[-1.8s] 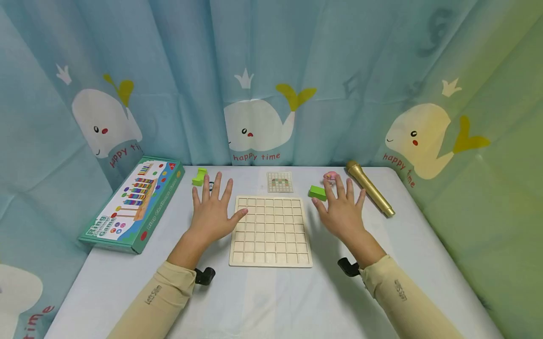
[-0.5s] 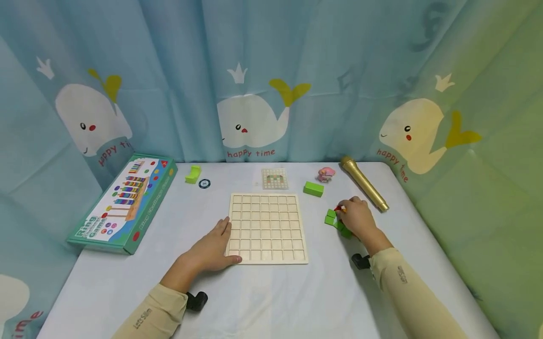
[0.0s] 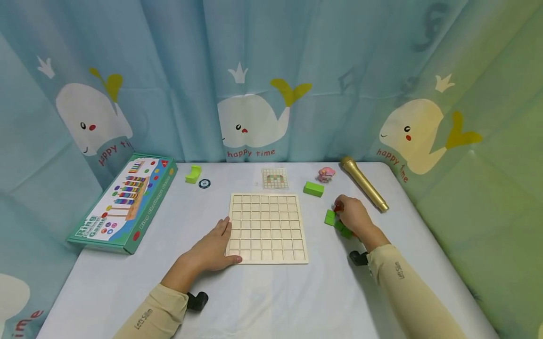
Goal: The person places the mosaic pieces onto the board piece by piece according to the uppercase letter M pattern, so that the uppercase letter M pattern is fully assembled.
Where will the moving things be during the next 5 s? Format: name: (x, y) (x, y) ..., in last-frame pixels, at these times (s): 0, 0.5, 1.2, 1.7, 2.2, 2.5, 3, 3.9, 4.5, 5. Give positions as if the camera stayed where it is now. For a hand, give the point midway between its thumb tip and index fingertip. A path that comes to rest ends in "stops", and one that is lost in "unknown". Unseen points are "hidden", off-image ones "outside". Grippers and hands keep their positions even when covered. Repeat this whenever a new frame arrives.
red quarter-circle tile: (339, 206) (320, 198) (281, 198) (265, 202) (250, 211) (246, 215) stops
right hand: (348, 208) (328, 198) (292, 198) (275, 201) (260, 209) (255, 213) (254, 215) (303, 205) (335, 211) (338, 213)

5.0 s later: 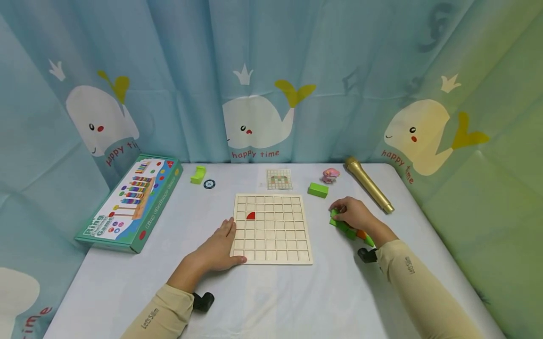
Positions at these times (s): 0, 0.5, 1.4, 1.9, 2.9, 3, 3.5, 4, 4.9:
green square tile: (334, 214) (330, 212) (300, 208) (283, 210) (261, 216) stops
right hand: (342, 214) (339, 211) (311, 206) (294, 207) (271, 213) (270, 214) (270, 216) (270, 215) (309, 204)

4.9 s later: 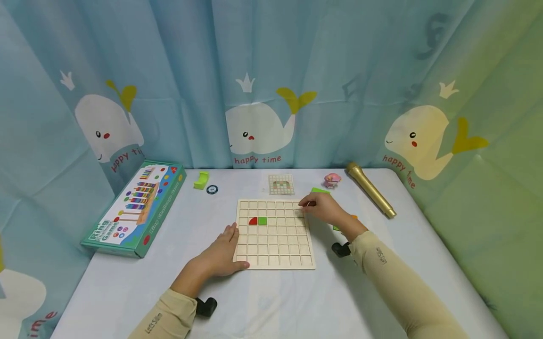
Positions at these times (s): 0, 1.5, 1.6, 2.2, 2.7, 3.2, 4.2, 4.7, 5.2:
orange square tile: hidden (354, 218) (353, 218) (347, 214) (328, 211) (310, 211) (288, 214) (278, 216) (271, 220)
right hand: (311, 208) (362, 218) (362, 218) (357, 213) (339, 209) (321, 209) (299, 212) (290, 214) (282, 217)

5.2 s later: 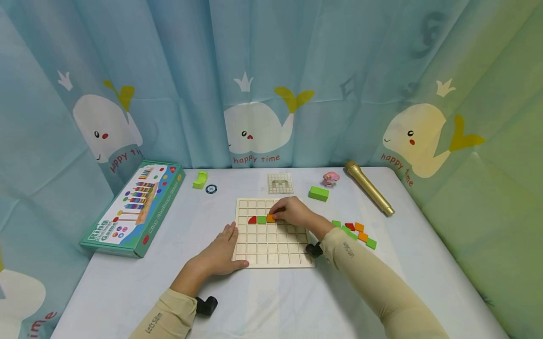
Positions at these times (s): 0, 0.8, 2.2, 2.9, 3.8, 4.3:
green square tile: (336, 224) (336, 224) hidden (336, 224) (333, 223) (325, 221)
right hand: (281, 216) (282, 216) (335, 218) (346, 225) (343, 223) (337, 219)

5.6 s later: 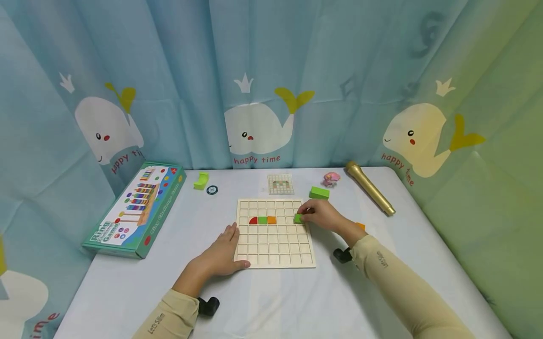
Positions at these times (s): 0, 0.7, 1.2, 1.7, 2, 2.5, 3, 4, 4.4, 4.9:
green square tile: (299, 218) (287, 218) (282, 219) stops
right hand: (310, 217) (298, 216) (293, 217) (291, 219) (292, 218) (308, 216) (333, 215) (361, 226) stops

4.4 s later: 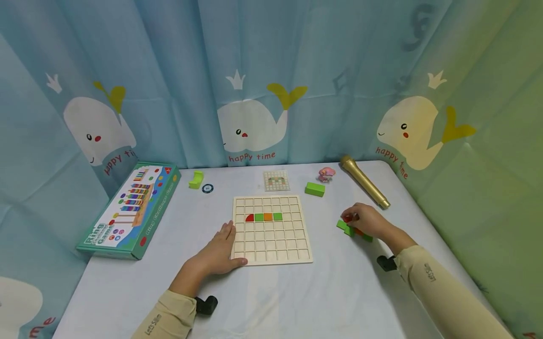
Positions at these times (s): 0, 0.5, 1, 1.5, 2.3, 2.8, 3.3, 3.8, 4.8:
red quarter-circle tile: (347, 218) (348, 215) (338, 212) (324, 212) (305, 212) (294, 213) (288, 215) stops
right hand: (356, 220) (358, 217) (347, 212) (335, 213) (316, 212) (306, 213) (299, 214) (296, 215) (309, 210)

